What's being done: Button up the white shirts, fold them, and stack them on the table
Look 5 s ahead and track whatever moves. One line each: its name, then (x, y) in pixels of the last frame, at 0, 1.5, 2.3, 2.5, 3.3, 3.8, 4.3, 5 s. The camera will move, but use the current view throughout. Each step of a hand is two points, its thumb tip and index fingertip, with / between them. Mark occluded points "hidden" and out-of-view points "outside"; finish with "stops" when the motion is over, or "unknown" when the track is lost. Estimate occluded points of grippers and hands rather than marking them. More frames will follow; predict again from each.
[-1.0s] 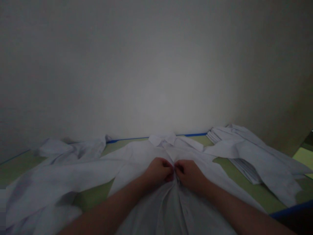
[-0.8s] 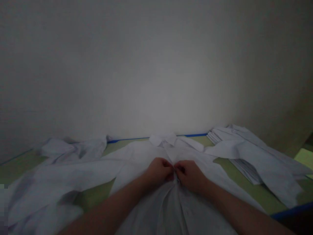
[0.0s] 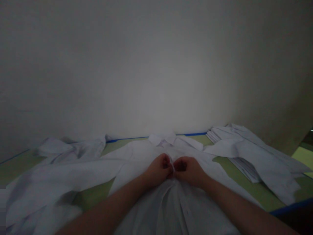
white long-sleeved button-up shirt: (173, 189) (173, 193) (172, 204) (170, 189) (167, 198) (166, 205) (167, 213) (170, 221)
left hand: (171, 172)/(170, 164) (170, 175)/(170, 170) (155, 206)/(162, 166) (159, 194)/(160, 160) (160, 190)/(158, 191) (161, 198)/(161, 198) (163, 197)/(163, 197) (166, 210)/(167, 220)
right hand: (174, 176)/(174, 169) (177, 173)/(175, 166) (181, 185)/(176, 166) unknown

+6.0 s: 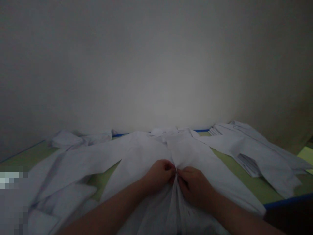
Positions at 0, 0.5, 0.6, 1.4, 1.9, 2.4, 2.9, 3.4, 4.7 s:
white long-sleeved button-up shirt: (174, 180) (173, 184) (173, 185) (171, 189) (169, 187) (161, 183) (161, 188) (164, 192) (170, 184)
left hand: (174, 172)/(175, 175) (175, 174)/(173, 179) (174, 175)/(172, 180) (172, 199)/(170, 186) (160, 193)/(159, 166) (158, 165)/(155, 151) (158, 181)/(157, 188) (164, 179)/(164, 184) (172, 171)/(171, 172)
right hand: (181, 179)/(177, 182) (178, 177)/(176, 180) (178, 179)/(177, 181) (182, 196)/(178, 192) (183, 196)/(179, 170) (170, 168)/(171, 155) (164, 186)/(169, 185) (170, 185)/(171, 184) (176, 171)/(180, 173)

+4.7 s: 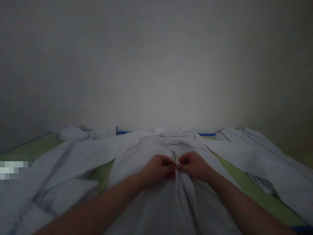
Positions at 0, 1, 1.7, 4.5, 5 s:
white long-sleeved button-up shirt: (175, 181) (177, 175) (176, 174) hidden (182, 164)
left hand: (177, 168)/(175, 169) (178, 163)/(174, 160) (176, 164)/(174, 157) unknown
right hand: (180, 169)/(185, 170) (181, 164)/(181, 168) (180, 166)/(178, 165) unknown

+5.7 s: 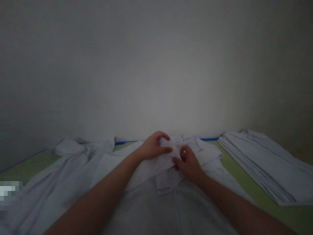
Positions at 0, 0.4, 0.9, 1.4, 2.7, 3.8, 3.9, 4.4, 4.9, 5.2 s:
white long-sleeved button-up shirt: (172, 193) (174, 192) (176, 191) (176, 189) (178, 181) (180, 174) (181, 174) (181, 172) stops
left hand: (170, 149)/(169, 141) (173, 160)/(173, 159) (176, 149)/(174, 152) (180, 150)/(178, 152) (181, 150)/(180, 153) (183, 145)/(184, 147) (183, 143)/(184, 145) (184, 145)/(187, 145) (178, 133)/(176, 134) (167, 121)/(164, 117)
right hand: (173, 159)/(177, 154) (176, 167)/(174, 159) (179, 156)/(179, 155) (180, 157)/(178, 152) (185, 152)/(185, 154) (184, 145)/(187, 149) (184, 143)/(187, 148) (188, 145)/(188, 145) (184, 154)/(183, 148) (176, 159)/(176, 158)

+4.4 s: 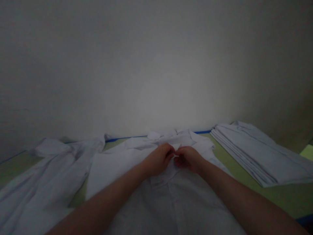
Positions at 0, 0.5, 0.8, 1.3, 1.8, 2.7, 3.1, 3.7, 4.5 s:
white long-sleeved button-up shirt: (167, 188) (168, 186) (169, 186) (171, 185) (170, 182) (171, 182) (171, 183) stops
left hand: (172, 155)/(175, 155) (166, 141)/(163, 143) (154, 128)/(151, 124) (185, 161)/(184, 156) (175, 140)/(173, 140) (171, 143)/(165, 144) (173, 146)/(169, 141) (173, 146)/(172, 139) (177, 145)/(175, 144)
right hand: (176, 155)/(176, 155) (171, 165)/(171, 159) (162, 173)/(162, 170) (201, 125)/(196, 126) (177, 144)/(173, 147) (175, 144)/(176, 145) (176, 145)/(173, 145) (179, 148)/(173, 145) (179, 146)/(178, 146)

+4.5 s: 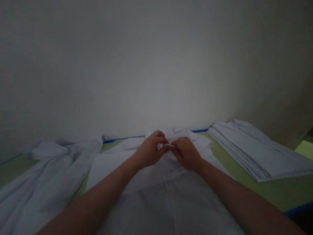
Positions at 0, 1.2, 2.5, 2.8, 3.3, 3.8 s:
white long-sleeved button-up shirt: (166, 186) (166, 187) (166, 194) (166, 195) (167, 199) (169, 209)
left hand: (170, 148)/(169, 147) (168, 160)/(166, 159) (166, 164)/(167, 166) (166, 165)/(167, 166) (152, 182)/(157, 166) (155, 174)/(145, 179)
right hand: (172, 149)/(171, 149) (170, 160)/(172, 159) (171, 166)/(170, 165) (171, 168)/(171, 167) (169, 176)/(171, 175) (166, 182)/(166, 181)

